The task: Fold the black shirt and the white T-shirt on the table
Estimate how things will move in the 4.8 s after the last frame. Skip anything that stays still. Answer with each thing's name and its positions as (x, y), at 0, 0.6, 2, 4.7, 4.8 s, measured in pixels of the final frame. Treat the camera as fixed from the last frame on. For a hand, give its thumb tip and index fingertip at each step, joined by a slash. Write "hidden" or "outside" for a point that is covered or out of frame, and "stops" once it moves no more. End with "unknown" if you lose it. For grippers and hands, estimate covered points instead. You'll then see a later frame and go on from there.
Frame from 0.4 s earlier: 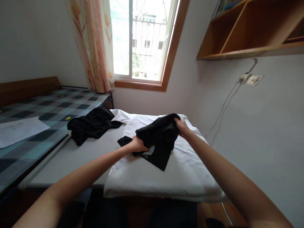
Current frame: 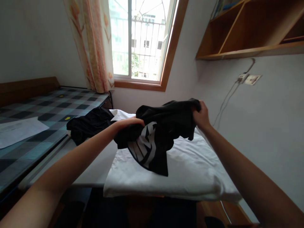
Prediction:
black Nike T-shirt: (159, 130) (175, 145) (171, 158) (167, 147) (167, 152)
right hand: (189, 105)/(191, 103) (194, 106)/(195, 104) (173, 120)/(175, 120) (213, 146)/(204, 142) (211, 157)/(204, 154)

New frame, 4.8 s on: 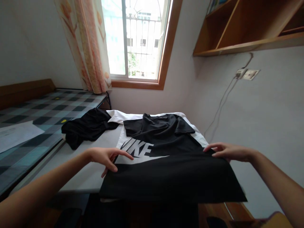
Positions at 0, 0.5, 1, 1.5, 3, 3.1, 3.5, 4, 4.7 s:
black Nike T-shirt: (166, 152) (166, 155) (166, 153) (163, 152) (162, 151) (162, 151) (158, 142) (155, 140) (155, 141)
left hand: (115, 173)/(132, 159) (108, 197)/(121, 201) (133, 128)/(134, 126) (135, 125)/(132, 122) (136, 119)/(139, 118) (137, 120)/(140, 119) (132, 99)/(130, 96) (133, 113)/(130, 113) (131, 116)/(130, 115)
right hand: (212, 156)/(204, 152) (213, 159)/(214, 161) (185, 130)/(188, 130) (178, 124)/(182, 117) (178, 131)/(174, 126) (179, 132)/(175, 128) (172, 103)/(173, 103) (163, 115)/(165, 116) (159, 120)/(160, 116)

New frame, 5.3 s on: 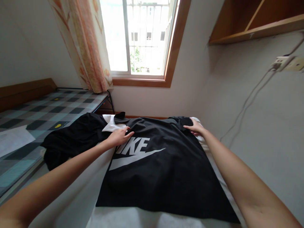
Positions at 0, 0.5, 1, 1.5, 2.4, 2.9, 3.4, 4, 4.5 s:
black Nike T-shirt: (161, 156) (161, 156) (161, 158) (161, 161) (172, 181) (173, 181) (172, 183) (170, 173) (168, 169)
left hand: (133, 133)/(130, 129) (127, 154)/(130, 134) (118, 178)/(127, 163) (117, 187)/(124, 171) outside outside/(123, 215) (120, 189)/(123, 171) (128, 151)/(129, 144) (120, 118)/(123, 113)
right hand: (182, 125)/(187, 121) (200, 122)/(204, 116) (193, 140)/(201, 146) (206, 171)/(205, 165) (252, 223)/(245, 214) outside (235, 206)/(239, 210) (161, 137)/(162, 136) (162, 139)/(162, 137)

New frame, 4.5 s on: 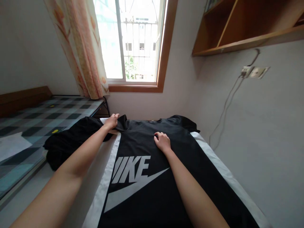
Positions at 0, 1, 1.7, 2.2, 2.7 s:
left hand: (116, 121)/(119, 116) (118, 112)/(117, 114) (113, 117)/(110, 116) (109, 117)/(107, 117) (120, 121)/(120, 119)
right hand: (155, 137)/(155, 135) (155, 136)/(155, 135) (155, 136)/(154, 135) (171, 128)/(172, 126) (186, 123)/(187, 121)

